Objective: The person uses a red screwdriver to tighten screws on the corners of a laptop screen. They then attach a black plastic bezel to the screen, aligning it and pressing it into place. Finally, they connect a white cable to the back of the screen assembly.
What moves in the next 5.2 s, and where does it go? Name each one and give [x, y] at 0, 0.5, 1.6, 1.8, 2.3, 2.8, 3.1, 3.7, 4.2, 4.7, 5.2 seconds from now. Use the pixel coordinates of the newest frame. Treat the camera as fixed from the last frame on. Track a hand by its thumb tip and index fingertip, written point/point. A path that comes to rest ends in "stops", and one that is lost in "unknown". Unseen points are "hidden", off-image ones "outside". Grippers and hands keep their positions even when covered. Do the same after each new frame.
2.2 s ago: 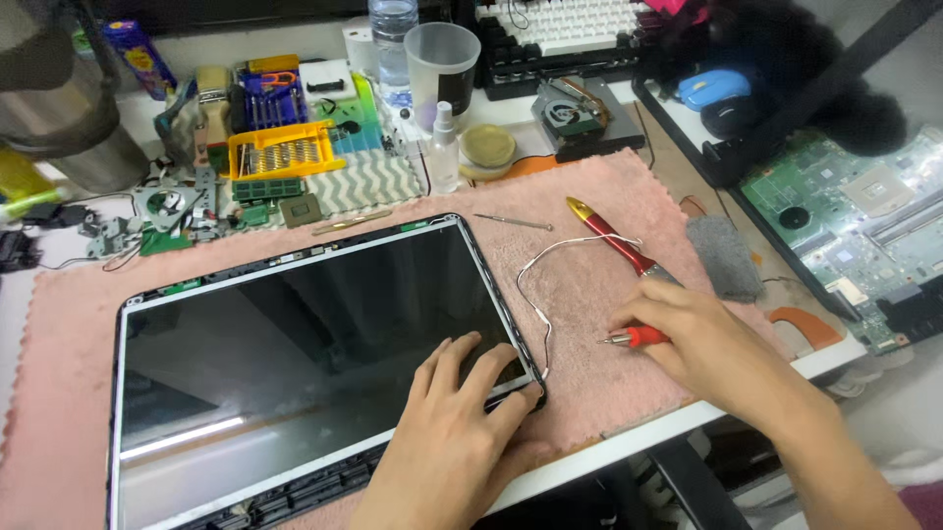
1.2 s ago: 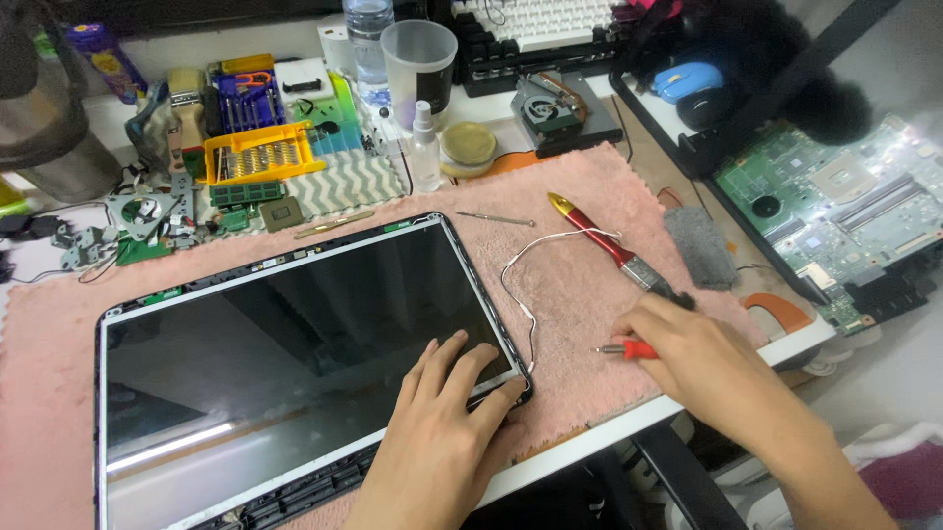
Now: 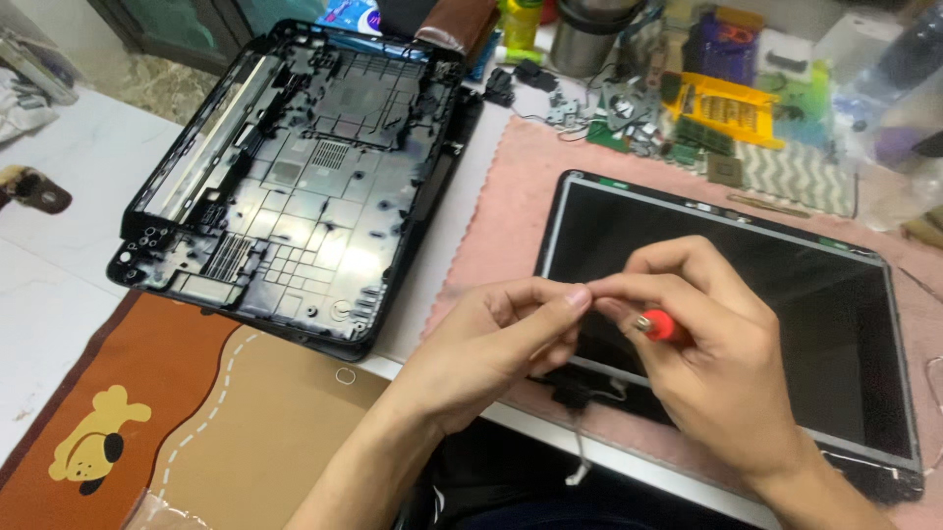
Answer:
red screwdriver: [659, 325] [612, 269] [572, 312] [565, 319] [567, 340] [570, 347] [587, 336] [579, 309] stops
left hand: [580, 299]/[591, 318] [533, 293]/[530, 304] [541, 359]/[525, 347] [545, 364]/[521, 353] [546, 385]/[537, 353] [541, 391]/[538, 368] [536, 398]/[539, 361] [537, 393]/[518, 361] [532, 376]/[529, 366] [530, 378]/[531, 367] [535, 396]/[536, 372]
right hand: [605, 303]/[598, 291] [588, 298]/[568, 225] [568, 331]/[556, 284] [563, 337]/[553, 279] [574, 361]/[568, 319] [572, 372]/[574, 331] [584, 358]/[588, 305] [579, 320]/[586, 274] [574, 313]/[582, 268] stops

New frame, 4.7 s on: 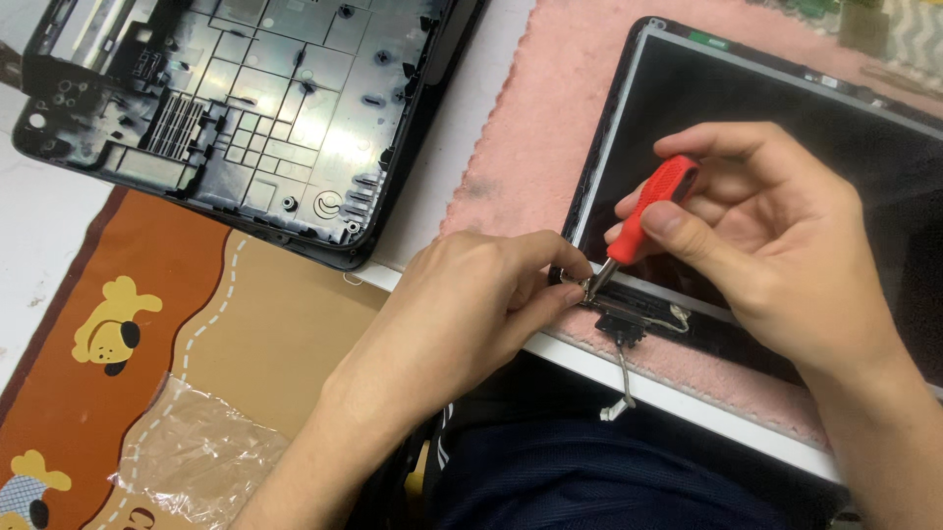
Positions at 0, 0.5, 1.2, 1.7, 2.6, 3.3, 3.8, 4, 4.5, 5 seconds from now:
red screwdriver: [648, 212] [645, 217] [647, 233] [735, 191] [777, 192] [705, 237] [639, 258] [618, 261] [627, 257] [635, 280]
left hand: [574, 301]/[575, 286] [579, 324]/[582, 293] [597, 318]/[591, 301] [603, 319]/[583, 318] [594, 217]/[603, 230] [608, 280]/[611, 289] [561, 306]/[605, 290] [527, 304]/[601, 283] [499, 234]/[564, 195] [543, 223]/[554, 162]
right hand: [647, 216]/[659, 155] [648, 222]/[657, 157] [647, 250]/[664, 183] [743, 195]/[789, 118] [773, 210]/[895, 147] [678, 283]/[753, 184] [623, 297]/[664, 219] [592, 296]/[644, 239] [609, 278]/[661, 237] [639, 299]/[668, 255]

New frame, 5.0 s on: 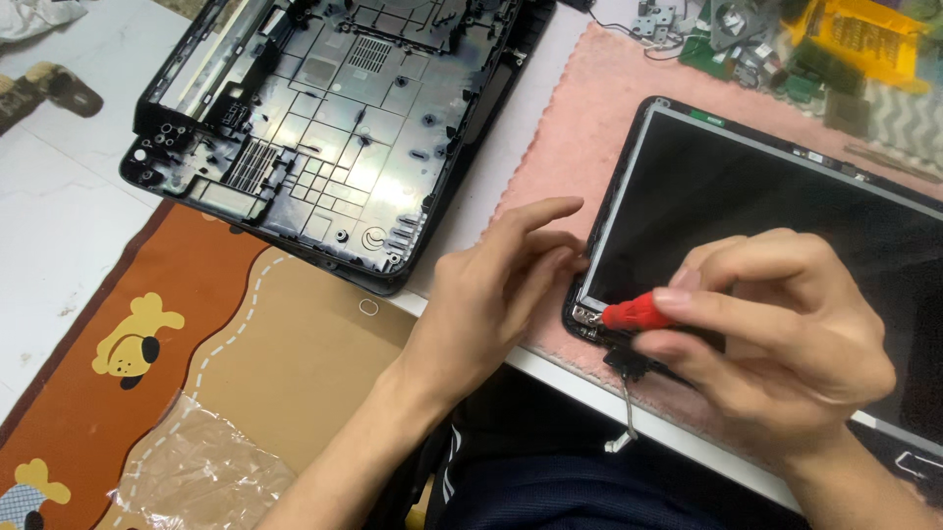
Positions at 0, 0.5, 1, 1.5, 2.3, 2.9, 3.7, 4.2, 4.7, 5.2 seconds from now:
red screwdriver: [638, 312] [641, 302] [636, 300] [643, 307] [636, 303] [641, 308] [641, 290] stops
left hand: [561, 261]/[573, 211] [573, 279]/[572, 257] [564, 257]/[581, 229] [576, 273]/[573, 259] [577, 270]/[583, 255] [579, 274]/[579, 265] [579, 272]/[579, 267] [574, 266]/[589, 232] [590, 306]/[595, 286] [573, 271]/[606, 249]
right hand: [641, 329]/[666, 292] [699, 307]/[675, 284] [654, 302]/[664, 290] [647, 319]/[677, 301] [680, 320]/[661, 283] [660, 335]/[675, 289] [702, 298]/[668, 255] [678, 282]/[662, 259] [657, 300]/[680, 279] [690, 277]/[665, 268]

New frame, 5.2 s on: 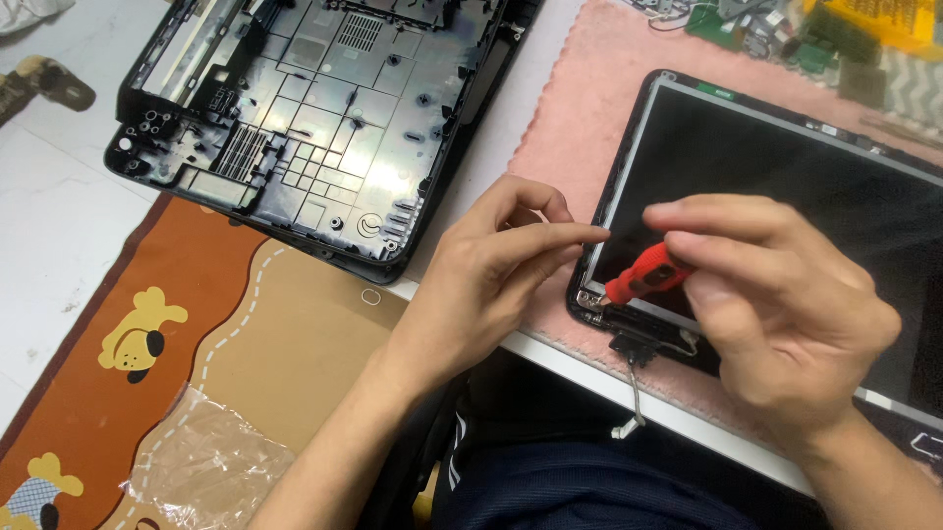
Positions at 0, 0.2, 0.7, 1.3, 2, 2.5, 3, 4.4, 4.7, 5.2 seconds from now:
red screwdriver: [644, 274] [642, 280] [641, 275] [644, 281] [634, 287] [633, 282] [640, 286] [651, 282] [687, 255] [671, 270]
left hand: [575, 254]/[610, 230] [586, 269]/[605, 245] [590, 282]/[599, 269] [574, 243]/[582, 224] [566, 227]/[583, 223] [572, 245]/[582, 233] [567, 233]/[579, 229] [577, 249]/[576, 245] [593, 274]/[583, 266] [605, 292]/[614, 280]
right hand: [699, 257]/[672, 249] [677, 275]/[678, 258] [688, 264]/[665, 251] [680, 278]/[682, 257] [635, 294]/[660, 269] [661, 278]/[653, 259] [651, 306]/[662, 261] [638, 291]/[672, 246] [675, 266]/[734, 210] [660, 268]/[707, 242]

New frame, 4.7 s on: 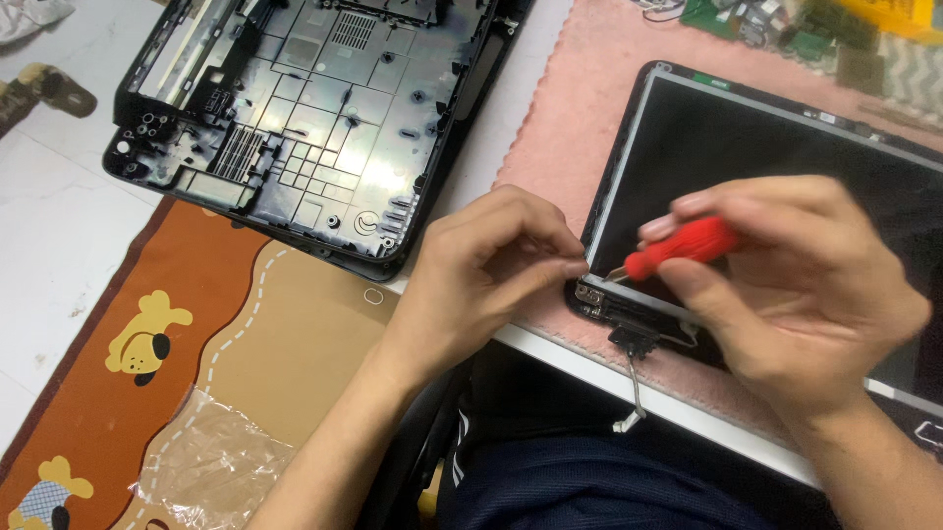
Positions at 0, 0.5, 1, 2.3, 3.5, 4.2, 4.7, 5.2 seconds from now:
red screwdriver: [678, 247] [663, 263] [665, 260] [620, 263] [605, 277] [603, 274] [601, 283] [578, 287]
left hand: [586, 268]/[575, 261] [598, 286]/[606, 274] [593, 267]/[597, 257] [578, 308]/[591, 292] [569, 320]/[570, 306] [600, 334]/[582, 223] [611, 347]/[615, 190] [613, 321]/[605, 174]
right hand: [667, 259]/[724, 202] [652, 261]/[697, 234] [641, 275]/[709, 250] [613, 278]/[644, 229] [585, 317]/[684, 287] [560, 348]/[691, 271] [612, 326]/[695, 294] [631, 304]/[627, 292]

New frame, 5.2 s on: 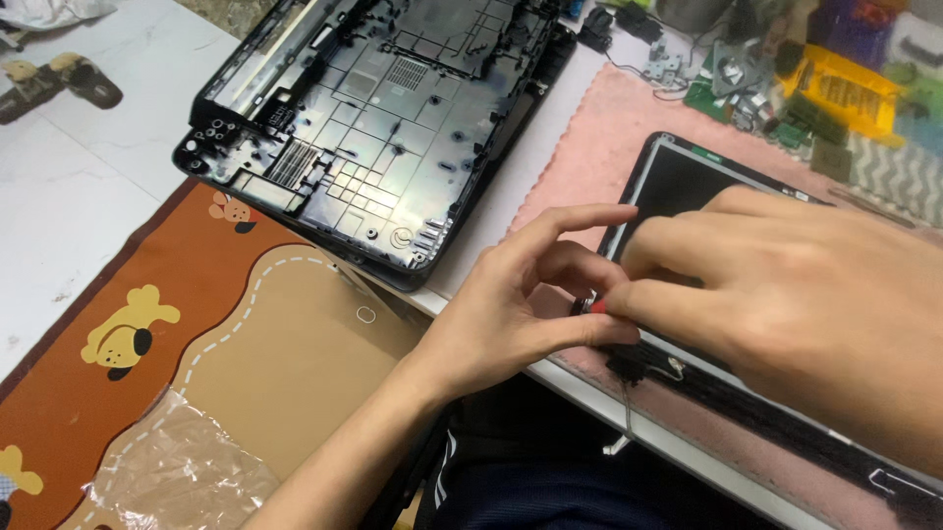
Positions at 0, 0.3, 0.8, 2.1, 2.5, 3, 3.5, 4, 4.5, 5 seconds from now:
red screwdriver: [600, 306] [624, 298] [615, 305] [631, 295] [617, 313] [628, 309] [613, 306] [613, 305] [613, 304] hidden
right hand: [645, 324]/[642, 315] [593, 326]/[694, 320] [625, 322]/[700, 329] [619, 322]/[710, 318] [724, 300]/[643, 307] [685, 289]/[617, 270] [580, 351]/[689, 311] [632, 278]/[675, 300] [677, 302]/[660, 316] [637, 339]/[612, 337]

